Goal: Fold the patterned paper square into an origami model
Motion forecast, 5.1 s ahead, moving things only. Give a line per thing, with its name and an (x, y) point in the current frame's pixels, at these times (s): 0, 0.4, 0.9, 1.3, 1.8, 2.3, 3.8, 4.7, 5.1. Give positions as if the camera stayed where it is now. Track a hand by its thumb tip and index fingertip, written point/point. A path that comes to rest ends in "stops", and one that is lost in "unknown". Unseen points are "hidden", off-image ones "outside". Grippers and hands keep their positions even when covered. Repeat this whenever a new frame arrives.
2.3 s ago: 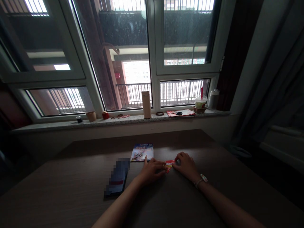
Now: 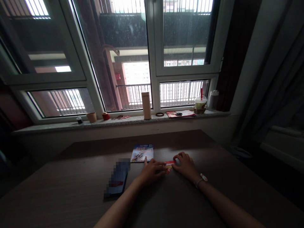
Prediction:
left hand: (166, 173)/(168, 170) (166, 173)/(168, 170) (165, 172)/(168, 169) (163, 170)/(167, 167) (162, 170)/(164, 165) (163, 170)/(166, 163) (165, 167)/(168, 161) stops
right hand: (174, 164)/(174, 160) (170, 169)/(172, 160) (169, 173)/(172, 160) (169, 171)/(169, 164) (170, 171)/(170, 168) (169, 170)/(168, 168) (170, 166)/(170, 166) (169, 163)/(169, 162) (168, 162)/(168, 161)

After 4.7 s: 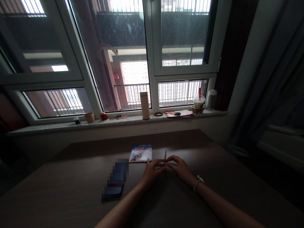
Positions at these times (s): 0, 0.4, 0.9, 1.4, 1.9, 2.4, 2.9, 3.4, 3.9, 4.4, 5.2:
left hand: (166, 168)/(166, 161) (166, 168)/(166, 161) (166, 167)/(166, 161) (164, 167)/(165, 161) (161, 167)/(162, 161) (158, 167)/(161, 163) (160, 168)/(162, 164) (162, 172)/(162, 167) (163, 173)/(164, 167) (165, 176)/(163, 166) (166, 176)/(164, 167)
right hand: (168, 163)/(167, 162) (167, 162)/(167, 161) (167, 162)/(167, 160) (170, 163)/(167, 158) (174, 164)/(169, 159) (174, 167)/(165, 162) (173, 169)/(164, 167) (172, 169)/(164, 169) (172, 172)/(165, 170) (169, 173)/(166, 168) (169, 171)/(167, 169)

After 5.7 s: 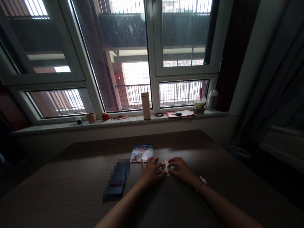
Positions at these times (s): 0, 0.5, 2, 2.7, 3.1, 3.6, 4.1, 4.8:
right hand: (170, 170)/(167, 168) (168, 173)/(168, 167) (168, 173)/(164, 163) (168, 173)/(165, 162) (168, 173)/(170, 165) (169, 173)/(173, 167) (169, 173)/(170, 162) (167, 174)/(163, 166)

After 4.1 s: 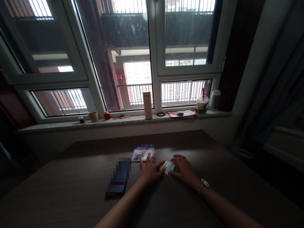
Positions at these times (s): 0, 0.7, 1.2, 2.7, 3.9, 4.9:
left hand: (165, 169)/(165, 161) (165, 169)/(165, 163) (164, 169)/(164, 166) (163, 167)/(163, 164) (164, 168)/(163, 170) (162, 166)/(161, 165)
right hand: (170, 172)/(171, 161) (169, 173)/(165, 165) stops

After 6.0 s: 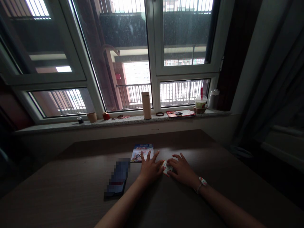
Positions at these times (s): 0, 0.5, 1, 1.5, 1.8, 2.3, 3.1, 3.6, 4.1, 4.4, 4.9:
folded patterned origami paper: (167, 168) (167, 168) (167, 167) (167, 166) (167, 167) (167, 167) (167, 168) (168, 167) (172, 160) (169, 163) (168, 169)
left hand: (164, 168)/(165, 161) (163, 168)/(164, 161) (163, 169)/(163, 159) (164, 171)/(165, 165) (164, 173)/(165, 164) (164, 173)/(163, 162) (160, 165)/(160, 165) (161, 164)/(159, 165) (160, 164)/(160, 162) (160, 165)/(160, 163) (165, 168)/(164, 166)
right hand: (169, 173)/(166, 167) (173, 170)/(168, 166) (172, 171)/(169, 168) (172, 171)/(170, 166) (172, 170)/(170, 165) (173, 167)/(171, 162) (172, 166)/(171, 167) (172, 165)/(171, 163) (173, 164)/(171, 163) (172, 167)/(169, 166) (172, 169)/(167, 165)

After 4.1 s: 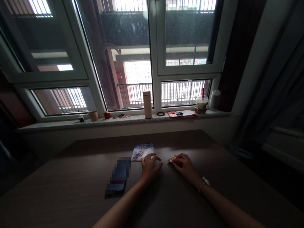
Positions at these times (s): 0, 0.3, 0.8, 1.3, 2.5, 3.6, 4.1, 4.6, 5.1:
folded patterned origami paper: (172, 160) (170, 162) (169, 168) (167, 170) (167, 169) stops
left hand: (161, 164)/(160, 161) (161, 164)/(161, 162) (165, 167)/(165, 165) (164, 167)/(164, 163) (165, 168)/(164, 162) (165, 168)/(164, 162) (166, 169)/(165, 161) (164, 169)/(164, 161) (164, 172)/(166, 167)
right hand: (174, 163)/(172, 162) (172, 167)/(170, 165) (172, 169)/(168, 164) (170, 170)/(167, 167) (169, 170)/(168, 165) (173, 170)/(166, 164) (170, 169)/(165, 167) (168, 172)/(164, 165) (168, 171)/(164, 165)

